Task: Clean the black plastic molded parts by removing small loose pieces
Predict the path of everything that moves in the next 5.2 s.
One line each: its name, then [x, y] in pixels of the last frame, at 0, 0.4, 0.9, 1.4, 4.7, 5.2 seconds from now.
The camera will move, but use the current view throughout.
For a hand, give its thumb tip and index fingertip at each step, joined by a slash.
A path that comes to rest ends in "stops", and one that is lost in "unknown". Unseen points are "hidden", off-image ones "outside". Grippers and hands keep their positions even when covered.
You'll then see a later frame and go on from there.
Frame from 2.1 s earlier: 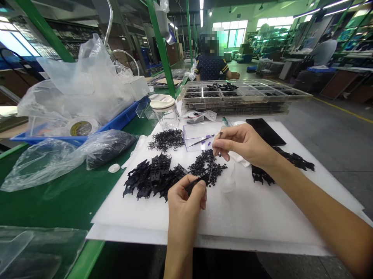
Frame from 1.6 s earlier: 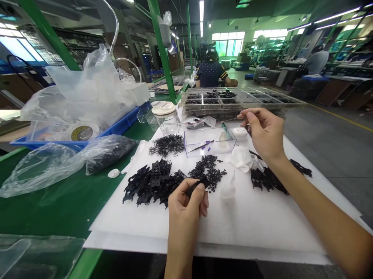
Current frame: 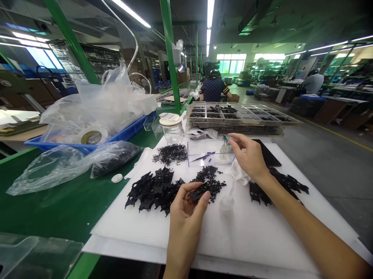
black plastic molded part: [198, 193] [198, 192] [199, 194] [199, 197] [277, 169] [267, 147]
right hand: [231, 140]/[227, 138] [205, 171]/[227, 180] [200, 187]/[220, 189] [199, 189]/[220, 190] [273, 169]/[287, 171] [265, 145]/[269, 151]

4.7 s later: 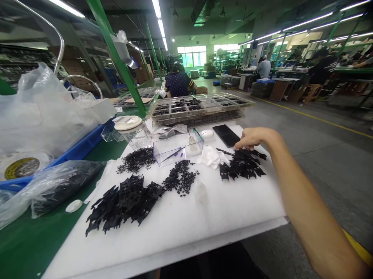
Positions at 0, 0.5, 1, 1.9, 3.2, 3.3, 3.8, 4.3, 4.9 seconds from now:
black plastic molded part: [239, 148] [227, 131] [213, 137] [169, 181] [171, 191] [171, 190] [174, 190] [173, 188] [173, 185]
right hand: [237, 149]/[246, 148] [226, 130]/[230, 134] [213, 140]/[220, 142] [174, 188]/[173, 189] [185, 163]/[180, 162] [185, 164]/[181, 166] [174, 172]/[177, 171] [171, 184]/[173, 181] [171, 183]/[172, 181]

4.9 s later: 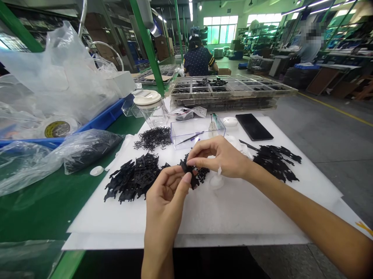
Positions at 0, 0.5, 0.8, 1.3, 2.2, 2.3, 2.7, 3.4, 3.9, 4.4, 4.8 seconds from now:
right hand: [187, 169]/[189, 167] [187, 174]/[189, 170] [186, 171]/[188, 167] [186, 170]/[189, 167] [188, 168]/[189, 168] [188, 166]/[188, 167] [188, 166]/[188, 167] [189, 168]/[188, 167] [187, 166]/[188, 168] [189, 167]/[190, 169] [188, 170]/[188, 159]

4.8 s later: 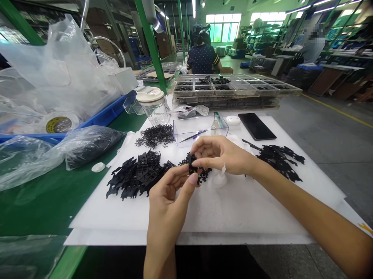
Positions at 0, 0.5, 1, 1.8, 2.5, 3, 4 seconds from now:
left hand: [197, 173]/[195, 167] [197, 173]/[198, 168] [186, 169]/[195, 171] [190, 170]/[191, 168] stops
right hand: [191, 168]/[191, 157] [192, 170]/[192, 161] [192, 171]/[193, 162] [193, 164]/[197, 162] [211, 164]/[235, 158] [212, 168]/[220, 164] [212, 157]/[208, 160]

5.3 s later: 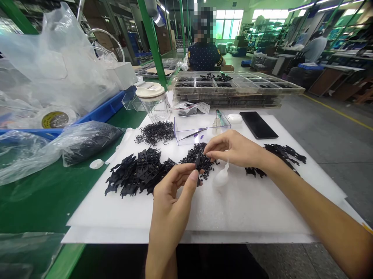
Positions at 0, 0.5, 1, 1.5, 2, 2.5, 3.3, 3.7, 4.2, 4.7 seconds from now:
black plastic molded part: [198, 166] [202, 163] [203, 164] [206, 165] [207, 165] stops
left hand: [198, 170]/[197, 168] [201, 171]/[201, 168] [204, 174]/[204, 171] [205, 175]/[206, 171] [207, 174]/[207, 171] stops

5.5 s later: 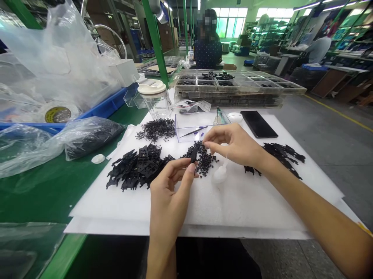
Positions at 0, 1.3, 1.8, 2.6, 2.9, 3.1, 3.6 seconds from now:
left hand: [195, 165]/[193, 163] [195, 167]/[186, 163] [195, 168]/[187, 160] [185, 164]/[189, 166] [187, 165]/[187, 168] [189, 165]/[188, 167] [198, 168]/[191, 164]
right hand: [205, 146]/[203, 147] [204, 139]/[202, 144] [202, 151]/[200, 152] [198, 153]/[199, 150] [197, 159]/[196, 155] [197, 163]/[197, 159] [196, 161]/[197, 158]

